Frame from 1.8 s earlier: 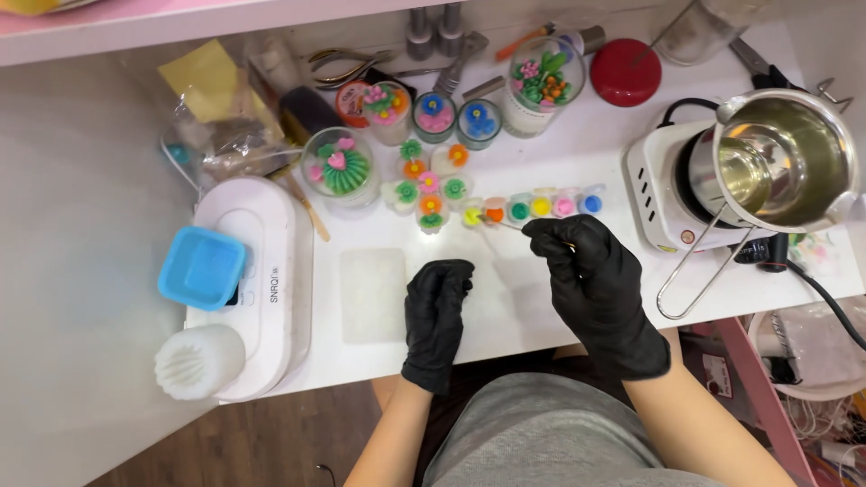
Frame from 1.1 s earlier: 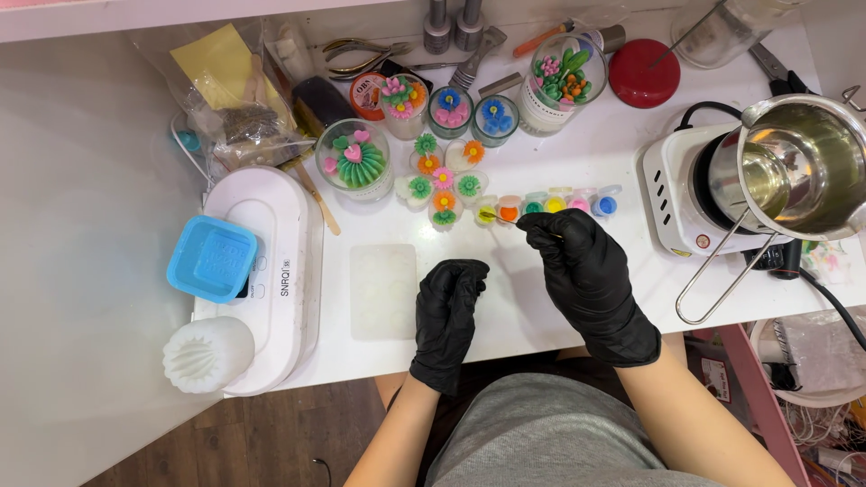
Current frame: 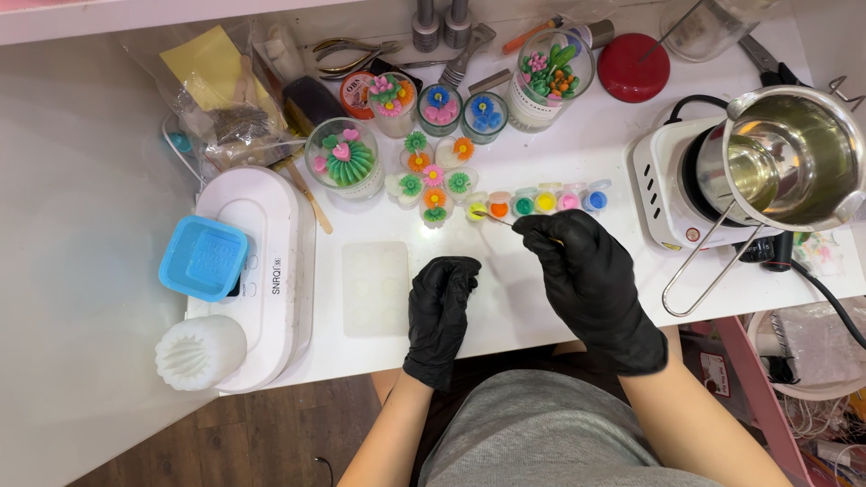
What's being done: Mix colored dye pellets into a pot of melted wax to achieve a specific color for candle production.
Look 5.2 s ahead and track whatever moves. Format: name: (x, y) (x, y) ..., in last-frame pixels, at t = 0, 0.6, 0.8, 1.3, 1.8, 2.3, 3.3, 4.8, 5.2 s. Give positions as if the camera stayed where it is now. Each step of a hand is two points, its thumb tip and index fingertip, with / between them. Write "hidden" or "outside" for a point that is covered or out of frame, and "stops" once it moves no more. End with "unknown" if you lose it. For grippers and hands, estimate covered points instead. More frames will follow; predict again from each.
long gold spoon: (520, 227) outside outside (819, 163) (823, 159) (811, 164) outside (846, 200) outside
left hand: (462, 275)/(474, 268) (447, 282)/(460, 275) (444, 282)/(455, 277) (449, 281)/(460, 274) stops
right hand: (532, 241)/(538, 222) outside outside (846, 163)/(856, 159) (851, 160)/(863, 155) (845, 164)/(850, 161) outside outside outside

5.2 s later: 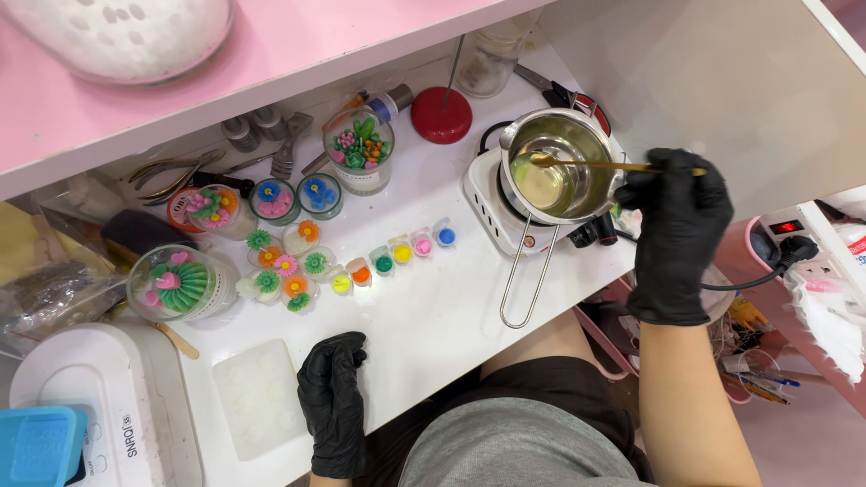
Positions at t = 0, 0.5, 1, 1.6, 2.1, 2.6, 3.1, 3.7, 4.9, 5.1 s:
long gold spoon: (617, 166) (580, 180) (582, 178) (581, 179) (586, 178) (583, 179) (582, 180) (594, 175) (583, 178) (595, 171)
right hand: (676, 164)/(661, 159) (608, 179)/(612, 173) (610, 180)/(613, 172) (608, 181)/(612, 172) (614, 179)/(618, 171) (611, 180)/(613, 173) (610, 180)/(613, 173) (626, 176)/(631, 169) (613, 176)/(613, 169) (641, 165)/(635, 161)

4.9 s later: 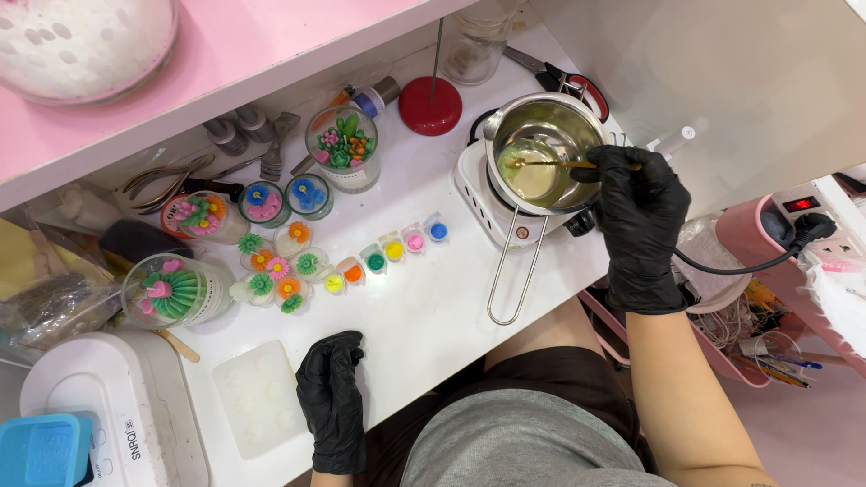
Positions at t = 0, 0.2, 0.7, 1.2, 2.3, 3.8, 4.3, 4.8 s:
long gold spoon: (575, 164) (587, 156) (585, 148) (578, 165) stops
right hand: (606, 160)/(606, 152) (635, 146)/(629, 143) (671, 137)/(644, 142) (618, 160)/(610, 161) (612, 161)/(604, 161) (616, 159)/(610, 157) (615, 160)/(608, 157) (610, 159)/(602, 157)

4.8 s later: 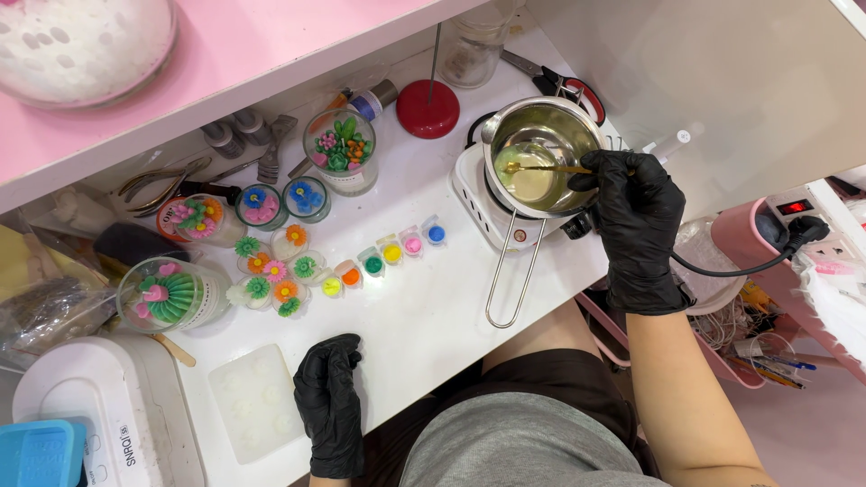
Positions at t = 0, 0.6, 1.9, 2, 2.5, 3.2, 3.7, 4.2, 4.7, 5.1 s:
long gold spoon: (570, 169) (569, 168) (567, 164) (568, 165) (590, 135) (568, 97) (526, 94) (488, 105) (483, 109) (485, 113)
black handheld mixer with metal rod: hidden hidden (597, 215) (597, 215) (597, 215) (597, 215) (598, 201) (728, 187) (757, 189) (670, 203)
left hand: (341, 352)/(353, 343) (340, 353)/(352, 343) (341, 353)/(352, 342) (342, 353)/(353, 342) (537, 194)/(536, 153) (566, 116)/(558, 105) (542, 90)/(525, 101) (498, 96)/(484, 101) stops
right hand: (604, 162)/(597, 160) (605, 162)/(596, 158) (613, 155)/(597, 157) (613, 155)/(599, 158) (608, 126)/(609, 117) (666, 65)/(666, 40) (588, 213)/(600, 194) (741, 207)/(758, 198) (863, 199)/(858, 187) (730, 210)/(742, 203)

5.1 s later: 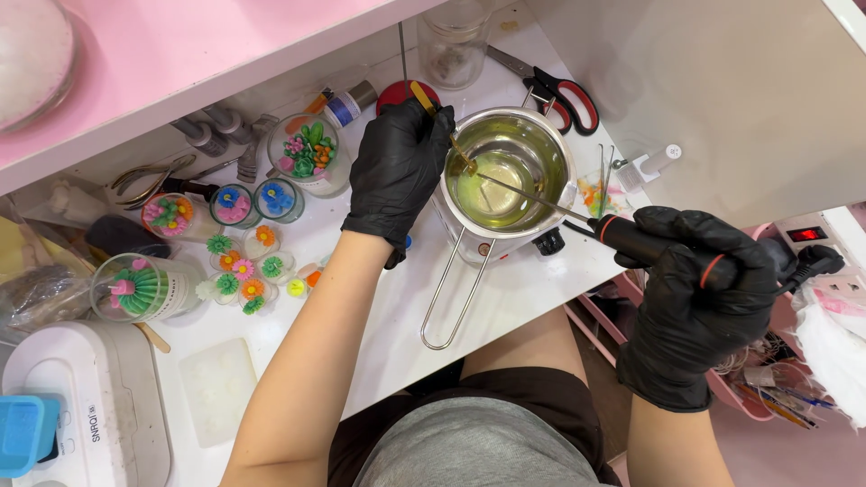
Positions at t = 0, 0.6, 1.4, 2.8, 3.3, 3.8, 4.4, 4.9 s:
long gold spoon: (442, 127) (443, 129) (439, 124) (442, 124) (443, 124) (433, 118) (432, 121) (471, 166)
black handheld mixer with metal rod: (620, 234) (616, 234) (613, 238) (613, 237) (611, 240) (636, 244) (629, 242) (689, 284)
left hand: (450, 113)/(445, 119) (451, 115)/(445, 119) (444, 113)/(443, 111) (449, 110)/(441, 111) (451, 112)/(443, 113) (429, 100)/(435, 106) (430, 100)/(434, 109) (473, 172)/(470, 154)
right hand: (683, 247)/(701, 240) (665, 249)/(690, 238) (666, 257)/(690, 245) (665, 262)/(688, 248) (668, 256)/(684, 244) (710, 273)/(726, 264) (704, 267)/(731, 256) (766, 344)/(786, 320)

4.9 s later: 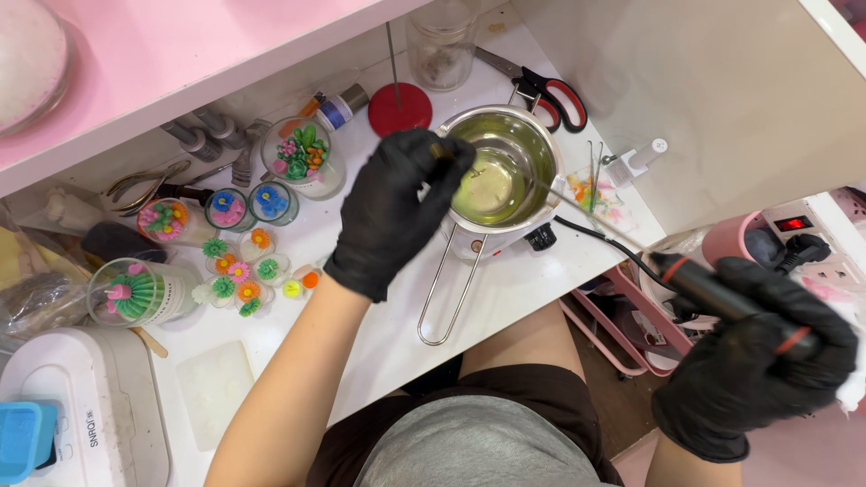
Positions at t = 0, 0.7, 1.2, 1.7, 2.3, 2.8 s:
long gold spoon: (453, 160) (524, 200) stops
black handheld mixer with metal rod: (679, 273) (548, 264) (548, 243) (547, 240) (547, 237) (551, 247)
left hand: (463, 169)/(460, 152) (515, 262)/(551, 227) (517, 245)/(553, 208) (518, 242)/(551, 205) (519, 240)/(549, 206) (519, 244)/(555, 213)
right hand: (755, 330)/(776, 306) (597, 304)/(613, 273) (541, 251)/(546, 237) (532, 248)/(545, 232) (531, 261)/(549, 234) (541, 277)/(588, 243)

